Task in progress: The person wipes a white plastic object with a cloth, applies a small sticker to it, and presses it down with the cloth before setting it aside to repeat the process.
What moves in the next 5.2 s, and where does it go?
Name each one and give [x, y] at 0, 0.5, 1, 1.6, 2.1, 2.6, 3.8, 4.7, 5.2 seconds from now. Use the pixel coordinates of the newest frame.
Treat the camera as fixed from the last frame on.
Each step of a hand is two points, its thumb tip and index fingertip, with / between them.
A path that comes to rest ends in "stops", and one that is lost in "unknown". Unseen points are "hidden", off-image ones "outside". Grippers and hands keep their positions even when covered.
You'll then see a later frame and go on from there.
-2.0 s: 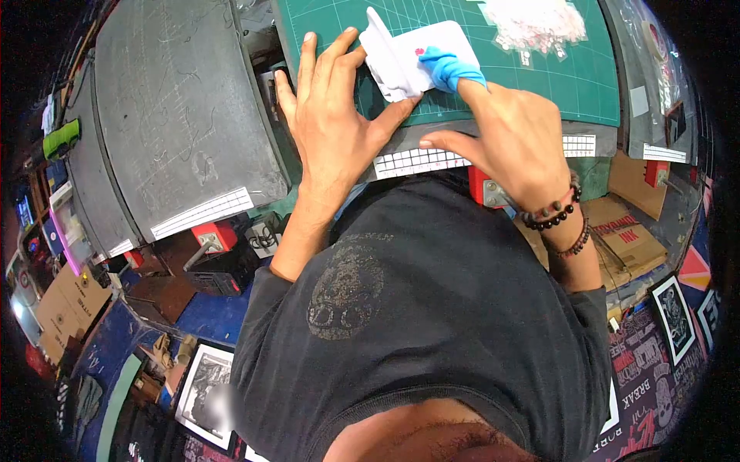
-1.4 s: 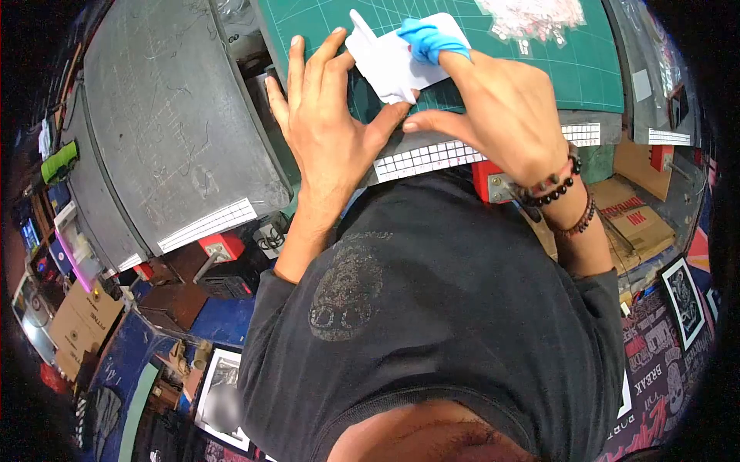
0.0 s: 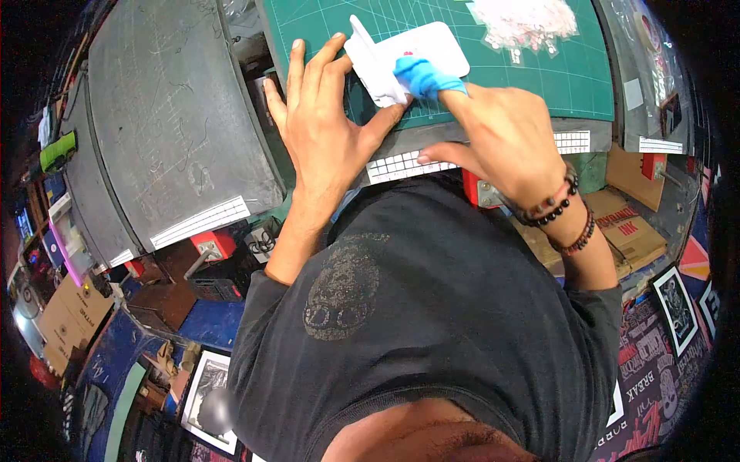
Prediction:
white plastic phone stand: [395, 60] [391, 59] [395, 61] [395, 64] [396, 61] [397, 61] [390, 76] [376, 78] [386, 80]
blue cloth: [425, 79] [414, 79] [425, 82] [462, 62] [438, 82] [442, 81] [548, 49] [514, 93] [477, 86]
left hand: [393, 105]/[355, 58] [394, 101]/[354, 49] [399, 103]/[355, 53] [396, 101]/[352, 51] [397, 101]/[349, 51] [395, 102]/[352, 57] [360, 86]/[352, 53] [346, 123]/[330, 103] [378, 128]/[352, 87]
right hand: [433, 149]/[441, 96] [418, 143]/[431, 95] [425, 141]/[440, 89] [447, 128]/[468, 81] [427, 150]/[448, 96] [427, 139]/[458, 92] [508, 91]/[514, 46] [480, 88]/[506, 102] [441, 40]/outside

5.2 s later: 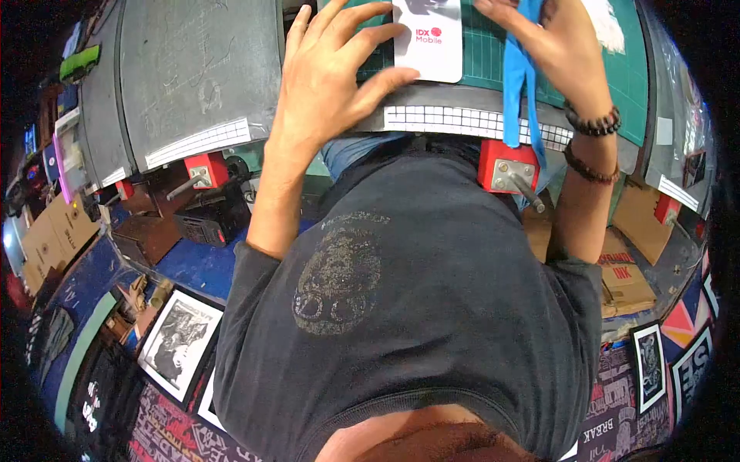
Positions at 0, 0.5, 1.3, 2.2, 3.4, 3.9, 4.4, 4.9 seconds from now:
white plastic phone stand: [429, 25] [443, 26] [453, 28] [457, 33] [462, 38] [458, 41] stops
blue cloth: [520, 52] [502, 59] [505, 71] [505, 74] stops
left hand: [409, 71]/[392, 26] [402, 43]/[415, 29] [417, 44]/[419, 36] [428, 47]/[437, 34] [427, 51]/[428, 42] [427, 43]/[433, 31] [426, 52]/[443, 39] [422, 56]/[430, 40]
right hand: outside outside [487, 8]/outside [482, 5]/outside stops

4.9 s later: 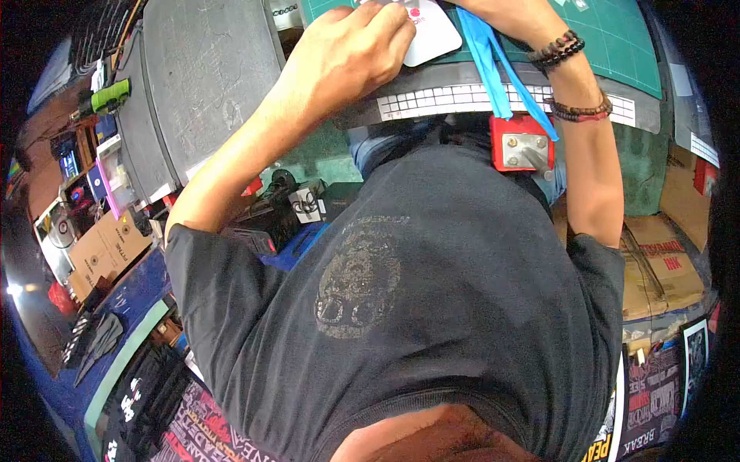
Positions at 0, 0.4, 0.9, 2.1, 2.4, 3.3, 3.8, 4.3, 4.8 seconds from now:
white plastic phone stand: [425, 23] [422, 18] [416, 16] [412, 15] [409, 13] [394, 9] [385, 19] [386, 10] [402, 18]
blue cloth: [481, 46] [481, 47] [480, 43] [478, 39] [475, 35] outside [421, 1] outside outside
left hand: [390, 44]/[394, 27] [393, 31]/[394, 19] [392, 28]/[391, 12] [395, 25]/[389, 12] [389, 24]/[380, 15] [384, 23]/[373, 18] [382, 35]/[372, 21] [381, 30]/[372, 23] [392, 26]/[384, 15]
right hand: outside outside outside outside outside [432, 18]/outside [408, 27]/[397, 11] [423, 17]/outside [434, 29]/outside

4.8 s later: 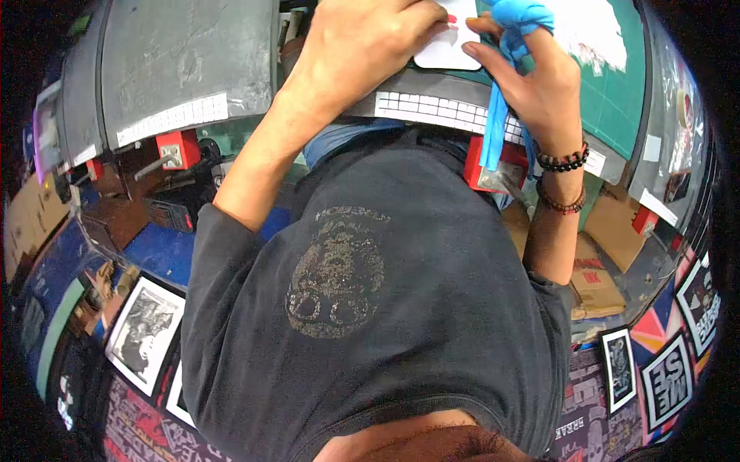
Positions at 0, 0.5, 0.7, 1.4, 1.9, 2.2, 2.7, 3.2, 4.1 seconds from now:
white plastic phone stand: [451, 23] [455, 21] [454, 20] [450, 14] [441, 4] [440, 6] [438, 13] [439, 11] [432, 6]
blue cloth: [518, 23] [520, 27] [521, 26] [518, 19] [499, 4] [500, 8] [499, 7] [503, 10] [489, 29]
left hand: [437, 26]/[437, 13] [438, 24]/[435, 12] [436, 24]/[432, 11] [437, 19]/[427, 8] [436, 21]/[426, 5] [435, 20]/[428, 4] [420, 21]/[411, 10] [424, 32]/[415, 15] [433, 52]/[418, 8]
right hand: [474, 47]/[489, 15] [479, 45]/[491, 9] [480, 43]/[493, 12] [471, 41]/[489, 12] [465, 27]/[470, 4] [464, 28]/[465, 4] [464, 28]/[470, 4] [467, 31]/[469, 5] [474, 54]/[497, 48]

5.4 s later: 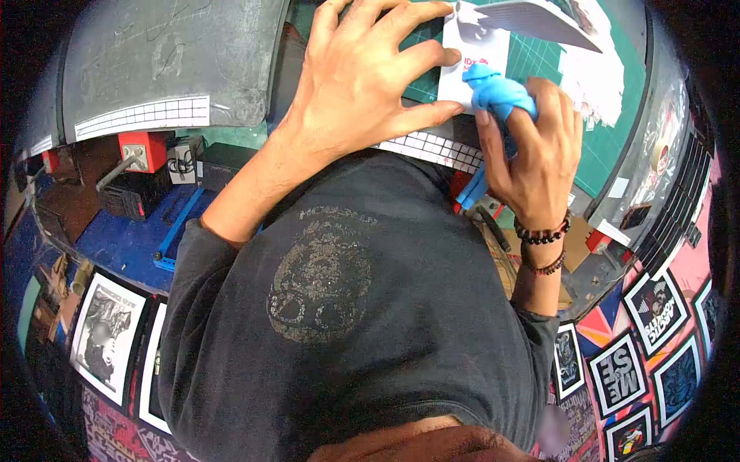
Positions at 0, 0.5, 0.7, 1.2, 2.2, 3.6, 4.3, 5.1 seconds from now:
white plastic phone stand: [481, 42] [478, 45] [476, 44] [476, 40] [482, 58] hidden [459, 56] [497, 64]
blue cloth: [499, 94] [500, 96] [496, 86] [494, 75] [640, 139] [494, 42] [506, 42] [518, 117]
left hand: [454, 100]/[446, 51] [448, 101]/[442, 51] [449, 103]/[443, 54] [448, 98]/[442, 51] [452, 117]/[452, 10] unknown
right hand: [482, 114]/[503, 110] [486, 113]/[504, 107] [484, 106]/[500, 96] [483, 98]/[499, 92] [570, 125]/[615, 107] [474, 84]/[479, 58] [472, 76]/[482, 39] [540, 71]/[582, 33]

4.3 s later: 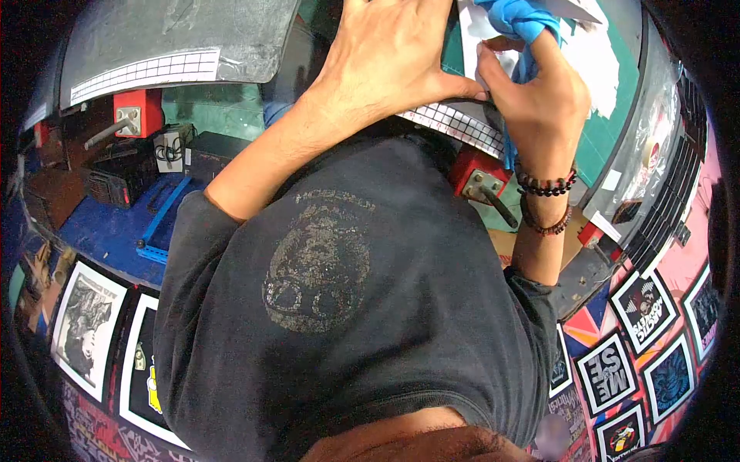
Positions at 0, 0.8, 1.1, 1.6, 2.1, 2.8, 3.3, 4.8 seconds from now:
white plastic phone stand: [476, 30] [509, 42] [521, 45] [520, 42] [519, 43] [516, 44] [522, 49] [516, 51]
blue cloth: [520, 21] [527, 93] [526, 97] [535, 90] [543, 93] [532, 92] [525, 94] [527, 98]
left hand: [471, 75]/outside [446, 51]/[485, 7] [497, 70]/[516, 32] [477, 67]/[503, 26] [475, 67]/[498, 28] [485, 59]/[504, 22] [489, 41]/[494, 29] [483, 27]/[501, 28]
right hand: [488, 48]/[499, 17] [548, 51]/[585, 23] [540, 71]/[573, 41] [535, 70]/[565, 42] [542, 73]/[575, 44] [536, 70]/[568, 45] [536, 73]/[559, 47] [540, 75]/[572, 46]

